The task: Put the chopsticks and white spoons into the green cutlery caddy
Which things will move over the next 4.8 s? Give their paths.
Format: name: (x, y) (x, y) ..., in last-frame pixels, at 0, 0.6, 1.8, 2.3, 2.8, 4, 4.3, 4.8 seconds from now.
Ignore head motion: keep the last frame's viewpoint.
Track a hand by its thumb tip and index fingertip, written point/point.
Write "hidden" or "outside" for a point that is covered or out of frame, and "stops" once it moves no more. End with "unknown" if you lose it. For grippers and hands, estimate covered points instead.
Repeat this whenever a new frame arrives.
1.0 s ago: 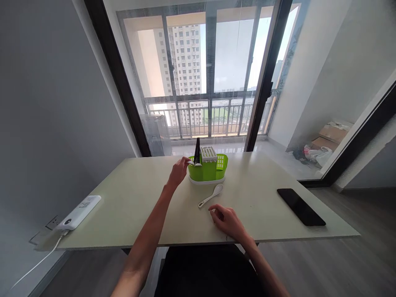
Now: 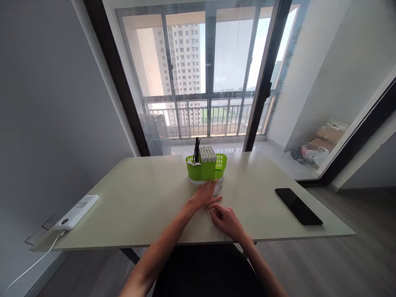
green cutlery caddy: (207, 168) (207, 168) (207, 168) (207, 168) (207, 169) (212, 166) (222, 163) (232, 159)
white spoon: (213, 190) (215, 183) (186, 159) (187, 160) (187, 161) hidden hidden hidden
right hand: (211, 211)/(208, 213) (211, 212)/(207, 212) (211, 212)/(207, 212) (211, 212)/(207, 212) (211, 212)/(207, 212) (217, 176)/(223, 169) (227, 172)/(233, 165) (237, 168)/(244, 162)

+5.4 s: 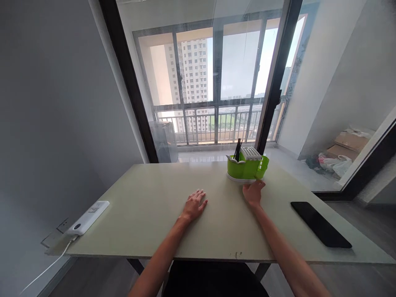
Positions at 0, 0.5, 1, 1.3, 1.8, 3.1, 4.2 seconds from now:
right hand: (245, 181)/(252, 176) (231, 189)/(233, 191) (231, 190)/(233, 192) (231, 190)/(232, 192) (231, 190)/(232, 192) (232, 190)/(232, 193) (236, 191)/(234, 190)

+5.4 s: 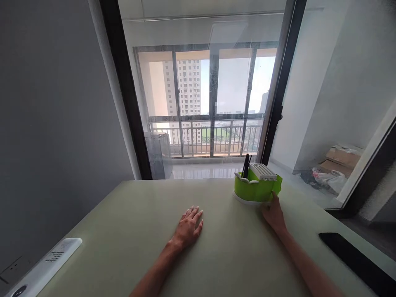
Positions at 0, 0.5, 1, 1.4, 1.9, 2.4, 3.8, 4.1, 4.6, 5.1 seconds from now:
green cutlery caddy: (256, 187) (247, 191) (237, 194) (233, 196) (229, 201) (230, 202) (225, 203) stops
bunch of black chopsticks: (246, 167) (246, 167) (246, 167) (246, 167) (246, 167) (246, 167) (211, 181) (210, 181) (211, 181) (211, 170)
left hand: (202, 223)/(203, 212) (202, 223)/(203, 213) (201, 221)/(203, 212) (202, 221)/(204, 212) (202, 221)/(205, 212) (202, 221)/(205, 212) (221, 174)/(216, 169) (220, 173)/(215, 170) (219, 169)/(214, 167) (208, 152)/(204, 152)

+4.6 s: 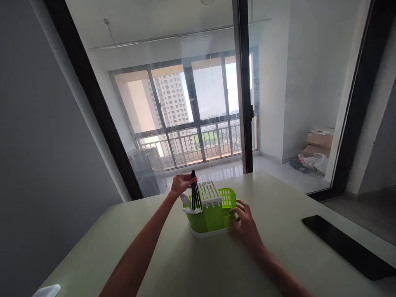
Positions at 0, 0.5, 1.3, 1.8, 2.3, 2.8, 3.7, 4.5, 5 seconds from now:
bunch of black chopsticks: (195, 192) (190, 183) (135, 248) (126, 266) (116, 284) stops
bunch of white spoons: (188, 207) (188, 207) (188, 207) (188, 207) (188, 207) (188, 207) (194, 208) (191, 202) (187, 198)
left hand: (200, 179)/(197, 177) (187, 164)/(185, 165) (145, 213)/(141, 212) unknown

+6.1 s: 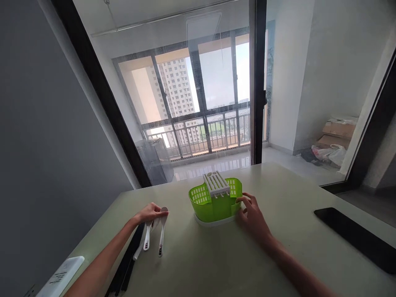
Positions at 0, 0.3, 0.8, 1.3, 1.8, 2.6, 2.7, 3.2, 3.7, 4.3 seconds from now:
green cutlery caddy: (215, 200) (215, 200) (215, 200) (215, 200) (215, 198) (160, 193) stops
left hand: (170, 213)/(157, 220) (170, 217)/(157, 223) (171, 215)/(160, 221) (180, 192)/(175, 193) (233, 193)/(226, 175) (157, 185)/(157, 176) (159, 185)/(156, 177) (224, 214)/(224, 202) (235, 212)/(242, 215) (222, 203)/(235, 214)
right hand: (239, 207)/(236, 203) (240, 208)/(236, 203) (239, 207)/(236, 203) (239, 208)/(236, 202) (239, 207)/(235, 198) (237, 212)/(238, 200) (237, 213)/(236, 202) (236, 217)/(231, 217) (229, 226)/(226, 231) (217, 228)/(217, 233)

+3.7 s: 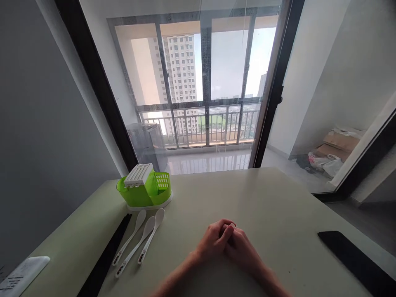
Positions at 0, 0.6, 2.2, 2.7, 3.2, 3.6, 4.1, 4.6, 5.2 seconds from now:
left hand: (233, 226)/(238, 227) (218, 212)/(231, 225) unknown
right hand: (222, 238)/(218, 242) (208, 238)/(208, 243) unknown

